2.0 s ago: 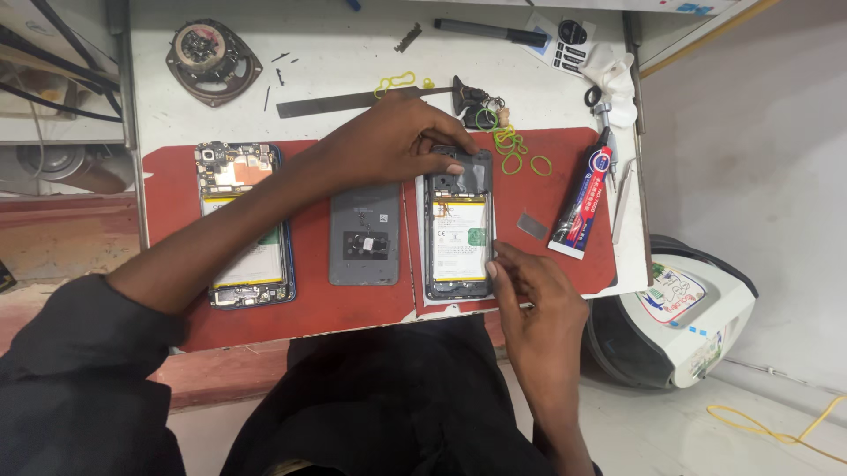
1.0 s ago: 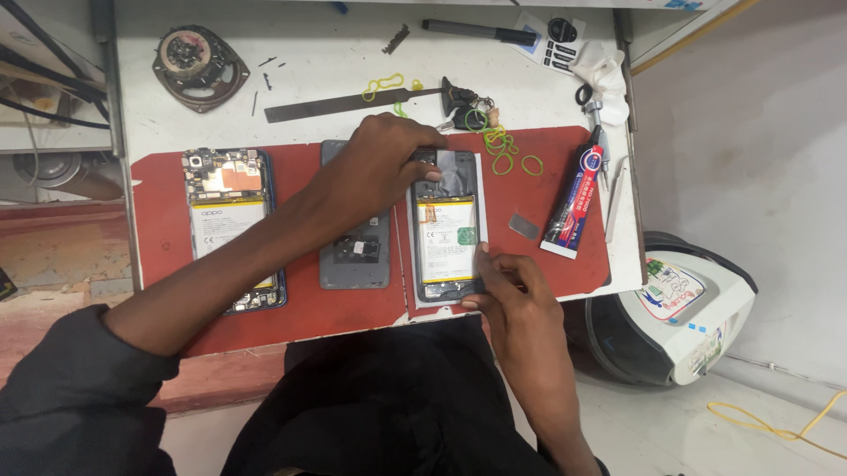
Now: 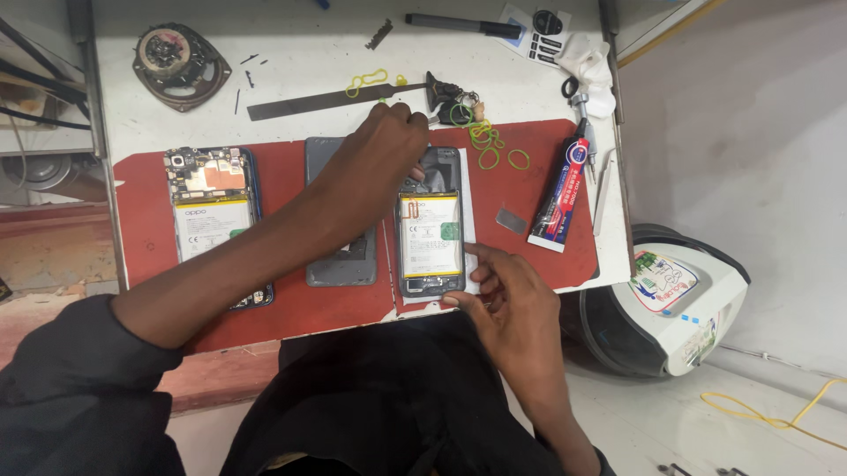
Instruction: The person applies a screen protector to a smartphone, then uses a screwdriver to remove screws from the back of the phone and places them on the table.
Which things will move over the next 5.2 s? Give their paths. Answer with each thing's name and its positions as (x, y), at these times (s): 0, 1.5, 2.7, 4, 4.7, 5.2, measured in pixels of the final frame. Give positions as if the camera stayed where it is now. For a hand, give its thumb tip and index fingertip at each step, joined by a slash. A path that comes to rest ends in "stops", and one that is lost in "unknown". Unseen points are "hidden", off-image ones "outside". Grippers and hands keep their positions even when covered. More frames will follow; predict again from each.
black smartphone with open back and printed screen film: (430, 222) (437, 243) (418, 262) (435, 272) (476, 258) (461, 231)
left hand: (390, 166)/(404, 154) (333, 200)/(318, 189) (312, 281)/(342, 254) (385, 286)/(411, 255) (447, 262)/(443, 245) (414, 231)/(435, 212)
right hand: (445, 297)/(471, 246) (530, 280)/(532, 252) (519, 230)/(512, 228) (449, 309)/(465, 282) (522, 251)/(516, 230) (507, 217)/(492, 207)

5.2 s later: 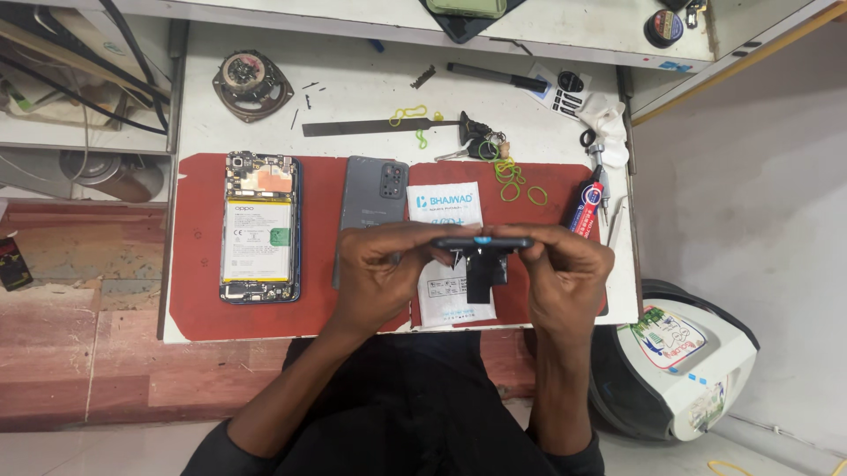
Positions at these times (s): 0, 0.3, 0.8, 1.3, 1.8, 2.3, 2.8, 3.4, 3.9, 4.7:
black smartphone with open back and printed screen film: (482, 247) (474, 223) (423, 207) (432, 226) (408, 233) (439, 210) (435, 232) (396, 214) (384, 206) (385, 178)
left hand: (440, 243)/(462, 225) (429, 223)/(446, 205) (392, 200)/(400, 173) (398, 217)/(406, 195) (385, 228)/(404, 209) (395, 203)/(409, 175) (416, 203)/(419, 170) (388, 188)/(383, 156) (377, 183)/(366, 148) (366, 158)/(357, 122)
right hand: (524, 238)/(510, 230) (516, 230)/(515, 215) (486, 260)/(479, 219) (483, 255)/(482, 233) (437, 294)/(453, 265) (489, 231)/(489, 207) (434, 278)/(428, 253) (435, 242)/(445, 219) (438, 252)/(451, 232) (455, 232)/(468, 210)

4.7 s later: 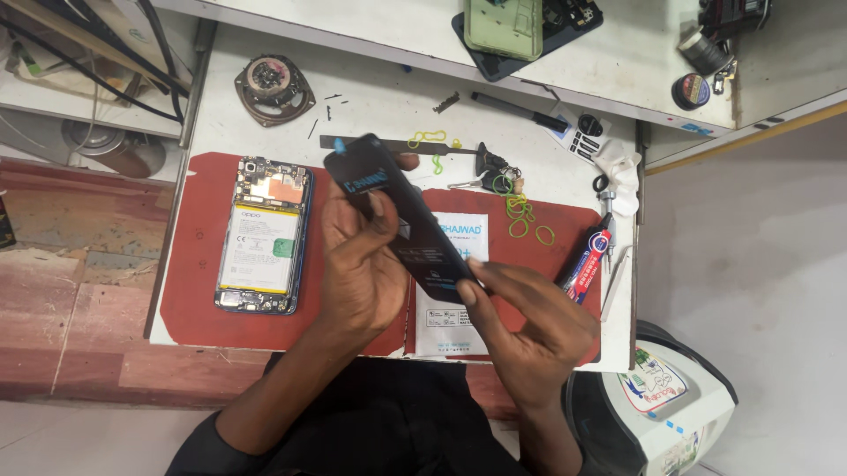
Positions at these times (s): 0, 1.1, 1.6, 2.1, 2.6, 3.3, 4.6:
black smartphone with open back and printed screen film: (401, 219) (407, 222) (405, 215) (394, 223) (399, 226) (381, 226) (337, 221)
left hand: (385, 200)/(379, 157) (360, 183)/(404, 174) (353, 171)/(393, 171) (325, 168)/(372, 128) (359, 184)/(419, 155) (363, 189)/(346, 145) (329, 222)/(229, 163)
right hand: (465, 282)/(481, 262) (467, 295)/(492, 276) (457, 300)/(485, 254) (465, 274)/(483, 243) (474, 267)/(476, 253) (464, 283)/(457, 295) (421, 303)/(436, 291)

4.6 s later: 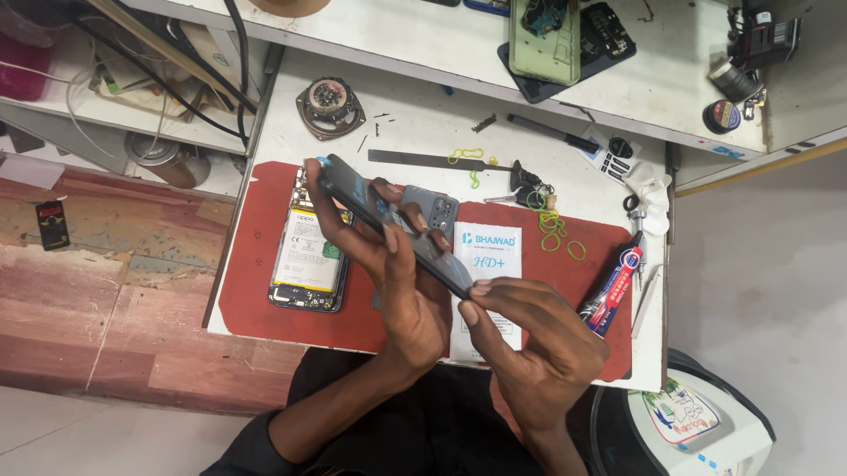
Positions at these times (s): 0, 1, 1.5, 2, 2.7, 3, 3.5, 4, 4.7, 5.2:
black smartphone with open back and printed screen film: (397, 225) (434, 240) (433, 235) (439, 238) (438, 239) (444, 260) (429, 262) (423, 259) (439, 258) (441, 259)
left hand: (395, 222)/(308, 170) (427, 261)/(403, 202) (426, 251)/(402, 191) (433, 259)/(412, 200) (434, 267)/(409, 203) (456, 303)/(434, 249) (350, 230)/(415, 164) (357, 238)/(421, 169) (384, 255)/(431, 213) (389, 250)/(429, 198)
right hand: (465, 305)/(480, 294) (462, 290)/(476, 270) (467, 294)/(470, 263) (468, 301)/(475, 270) (468, 298)/(492, 270) (467, 310)/(494, 305) (440, 324)/(495, 241) (434, 307)/(476, 239) (401, 290)/(473, 223) (405, 289)/(477, 217)

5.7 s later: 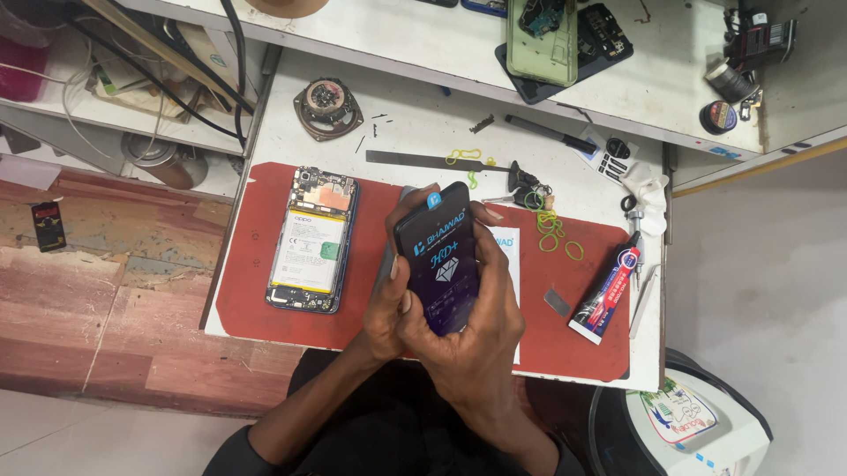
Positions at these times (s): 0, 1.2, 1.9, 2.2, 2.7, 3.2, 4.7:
black smartphone with open back and printed screen film: (441, 260) (431, 261) (433, 265) (426, 259) (431, 252) (476, 262) (484, 292)
left hand: (395, 259)/(432, 193) (381, 232)/(426, 164) (379, 229)/(434, 165) (372, 221)/(424, 157) (388, 221)/(427, 155) (446, 220)/(486, 166) (456, 394)/(484, 336)
right hand: (405, 292)/(471, 225) (419, 284)/(461, 218) (451, 263)/(465, 229) (451, 275)/(471, 222) (421, 313)/(468, 224) (553, 256)/(473, 250) (467, 354)/(518, 276)

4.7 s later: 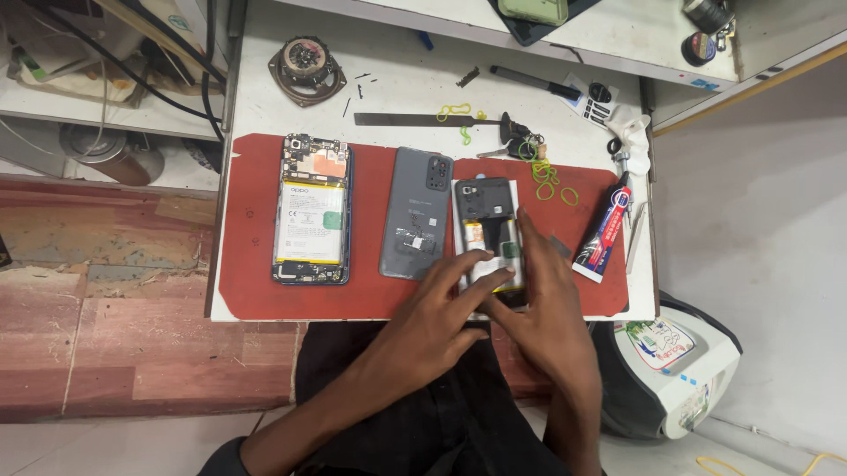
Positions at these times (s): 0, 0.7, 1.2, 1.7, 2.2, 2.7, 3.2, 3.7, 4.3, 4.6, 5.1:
silver precision screwdriver: (621, 172) (621, 172) (615, 157) (618, 145) (455, 186) (454, 179) (467, 172) (475, 170) (476, 178) (479, 178) (486, 180)
left hand: (482, 337)/(502, 275) (488, 326)/(500, 232) (479, 323)/(491, 270) (422, 288)/(401, 229) (419, 291)/(386, 231) (413, 261)/(394, 210) (435, 218)/(424, 202) (415, 206)/(414, 197) (430, 208)/(426, 202) (438, 207)/(431, 199) (436, 213)/(432, 201)
right hand: (483, 299)/(524, 215) (656, 221)/(670, 208) (611, 171)/(622, 161) (615, 160)/(644, 116) (445, 202)/(464, 139) (450, 191)/(471, 129) (461, 183)/(491, 127) (472, 178)/(510, 128) (473, 185)/(498, 137) (477, 186)/(502, 138) (483, 187)/(515, 139)

